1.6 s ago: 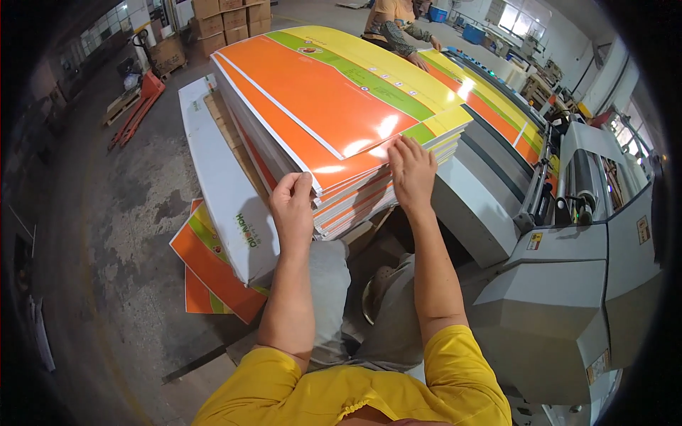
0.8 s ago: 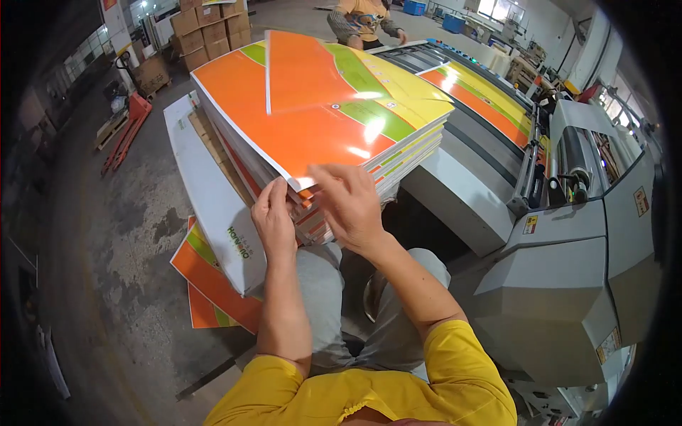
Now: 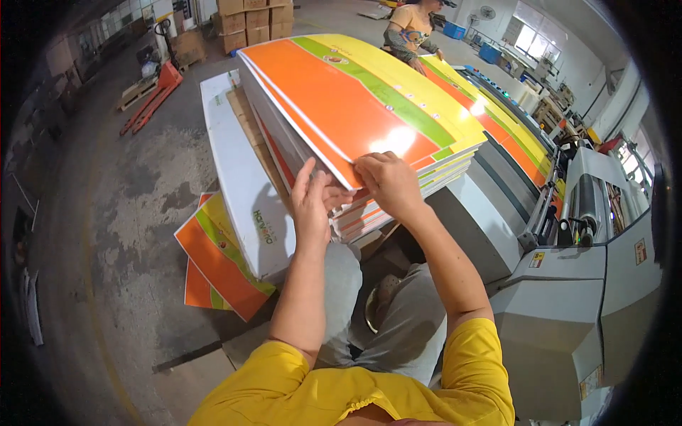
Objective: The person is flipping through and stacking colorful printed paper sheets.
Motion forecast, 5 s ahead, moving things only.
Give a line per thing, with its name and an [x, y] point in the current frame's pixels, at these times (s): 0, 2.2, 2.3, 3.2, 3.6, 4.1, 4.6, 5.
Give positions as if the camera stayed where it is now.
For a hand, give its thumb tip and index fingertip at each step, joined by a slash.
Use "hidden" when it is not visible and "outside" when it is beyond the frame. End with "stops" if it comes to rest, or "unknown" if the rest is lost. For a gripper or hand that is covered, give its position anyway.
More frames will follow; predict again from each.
orange, green and yellow printed sheets: [357, 98] [362, 101] [362, 101] [358, 96] [366, 100] [366, 95] [376, 102] [380, 102]
left hand: [320, 173]/[315, 161] [325, 178]/[316, 162] [323, 176]/[313, 161] [334, 175]/[326, 164] [332, 178]/[334, 170] [321, 177]/[323, 173] [339, 204]/[338, 190] [335, 203]/[334, 199]
right hand: [360, 170]/[359, 163] [359, 174]/[357, 169] [360, 175]/[359, 171] [365, 157]/[370, 154] [353, 177]/[355, 171] [368, 130]/[369, 128] [353, 173]/[352, 167] [355, 173]/[355, 164]

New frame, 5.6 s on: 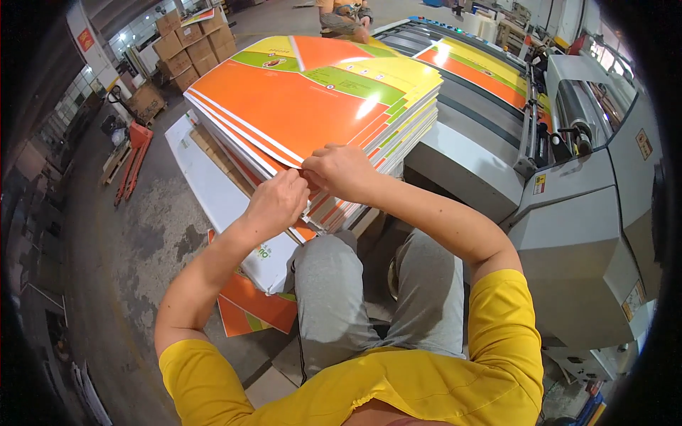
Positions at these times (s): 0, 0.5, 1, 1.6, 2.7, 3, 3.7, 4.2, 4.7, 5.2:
orange, green and yellow printed sheets: [314, 96] [303, 95] [296, 93] [298, 73] [299, 80] [298, 89] [301, 97] [302, 99] [311, 95] [322, 95]
left hand: [305, 191]/[299, 190] [268, 179]/[258, 166] [285, 177]/[283, 167] [293, 177]/[298, 175] [285, 178]/[270, 164] [287, 177]/[277, 167] [290, 174]/[281, 164] [287, 180]/[277, 169] [287, 180]/[279, 168] [273, 187]/[254, 177]
right hand: [313, 176]/[313, 170] [316, 161]/[321, 164] [302, 159]/[311, 158] [307, 104]/[308, 99] [297, 140]/[297, 137] [313, 158]/[312, 153] [361, 132]/[362, 116] [332, 177]/[327, 152] [329, 187]/[329, 157] [362, 159]/[364, 159]

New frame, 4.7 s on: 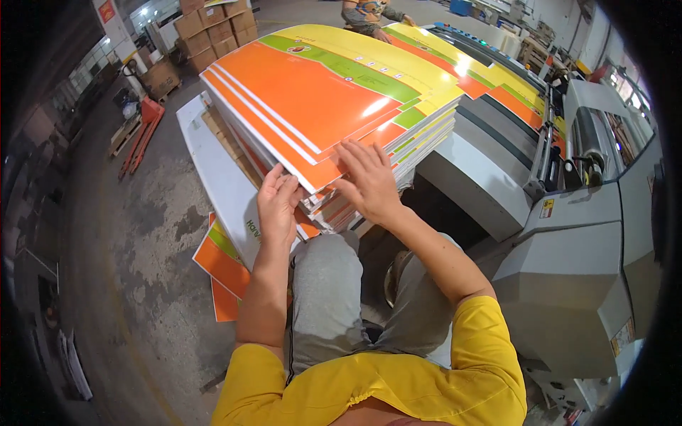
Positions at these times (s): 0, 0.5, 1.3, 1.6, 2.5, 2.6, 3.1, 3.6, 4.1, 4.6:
orange, green and yellow printed sheets: [328, 92] [339, 92] [314, 90] [309, 85] [308, 83] [309, 86] [314, 81] [311, 94] [321, 87] [320, 69]
left hand: [294, 175]/[287, 161] [279, 181]/[261, 169] [292, 166]/[298, 167] [302, 163]/[308, 167] [310, 177]/[314, 178] [302, 174]/[311, 173] [308, 177]/[299, 160] [280, 171]/[287, 160] [292, 176]/[285, 161] [295, 171]/[291, 163]
right hand: [337, 188]/[340, 156] [373, 163]/[375, 162] [306, 166]/[319, 163] [315, 160]/[323, 168] [321, 158]/[315, 146] [318, 174]/[312, 157] [313, 160]/[308, 149] [316, 169]/[316, 157] [307, 168]/[316, 168] [335, 98]/[324, 109]

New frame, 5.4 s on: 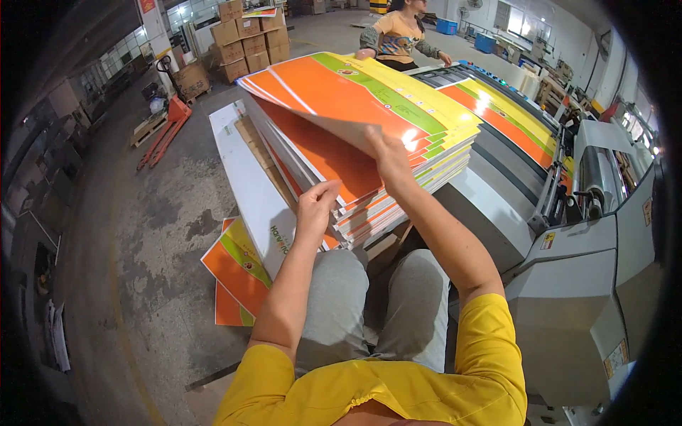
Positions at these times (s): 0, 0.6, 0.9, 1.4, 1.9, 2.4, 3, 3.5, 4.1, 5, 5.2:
orange, green and yellow printed sheets: [360, 98] [350, 112] [352, 112] [349, 110] [358, 110] [356, 112] [355, 107] [350, 110] [356, 112] [379, 116] [381, 111]
left hand: [336, 187]/[339, 182] [314, 185]/[316, 175] [323, 186]/[321, 176] [330, 184]/[319, 174] [335, 188]/[338, 193] [331, 182]/[338, 182] [337, 187]/[336, 179] [314, 181]/[317, 173] [325, 185]/[314, 175] [319, 183]/[326, 184] [324, 179]/[331, 180]
right hand: [364, 134]/[352, 136] [345, 184]/[346, 176] [339, 188]/[346, 187] [344, 170]/[343, 160] [346, 172]/[342, 165] [343, 184]/[339, 173] [343, 177]/[339, 174] [336, 188]/[347, 186] [342, 183]/[344, 172] [331, 191]/[332, 179] [341, 152]/[338, 151]

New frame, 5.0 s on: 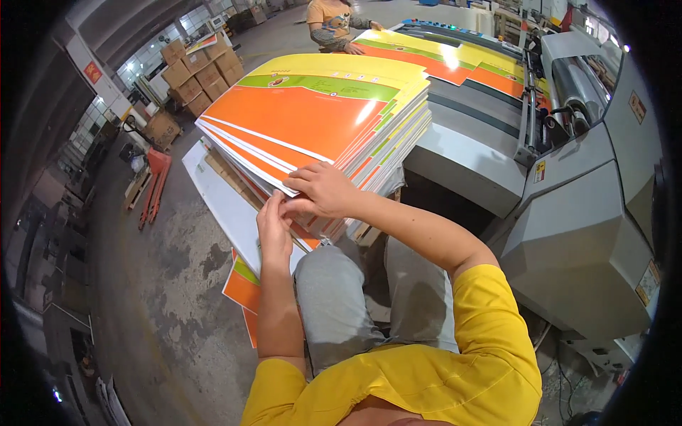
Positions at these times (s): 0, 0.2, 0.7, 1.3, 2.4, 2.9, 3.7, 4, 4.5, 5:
orange, green and yellow printed sheets: [314, 109] [316, 103] [307, 110] [305, 121] stops
right hand: [291, 197]/[292, 184] [289, 157]/[290, 156] [307, 183]/[304, 176] [327, 113]/[314, 112] [341, 179]/[338, 163] [341, 179]/[340, 162] [335, 180]/[339, 159] [332, 178]/[334, 160] [341, 175]/[335, 169] [348, 221]/[337, 194]

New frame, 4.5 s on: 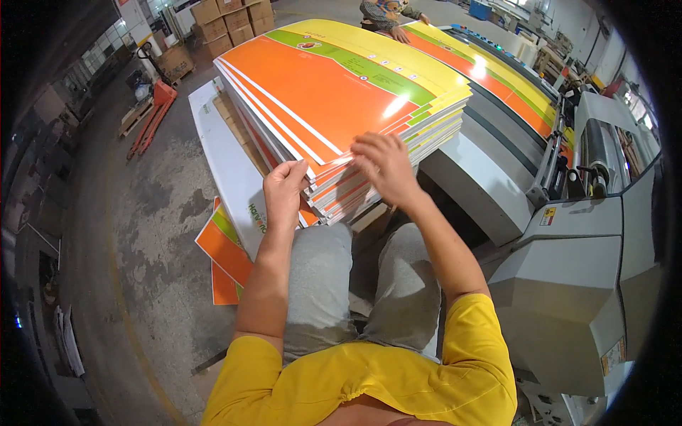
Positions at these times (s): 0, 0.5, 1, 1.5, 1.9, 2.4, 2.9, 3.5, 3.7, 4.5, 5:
orange, green and yellow printed sheets: [339, 85] [341, 84] [349, 89] [343, 85] [337, 86] [337, 84] [332, 82] [333, 79] [324, 79] [317, 77] [336, 82]
left hand: [302, 159]/[309, 166] [299, 160]/[305, 167] [299, 160]/[305, 165] [300, 161]/[305, 165] [302, 160]/[308, 166] [307, 164]/[310, 167] [297, 159]/[309, 161] [305, 159]/[313, 160] [305, 155]/[312, 159] [306, 159]/[316, 154] [283, 162]/[284, 150]
right hand: [361, 156]/[357, 147] [353, 205]/[352, 174] [390, 207]/[393, 183] [344, 177]/[348, 151] [341, 178]/[349, 150] [342, 197]/[338, 169] [329, 172]/[326, 151] [326, 168]/[324, 161] [314, 135]/[321, 137] [297, 151]/[299, 141] [310, 172]/[316, 160]

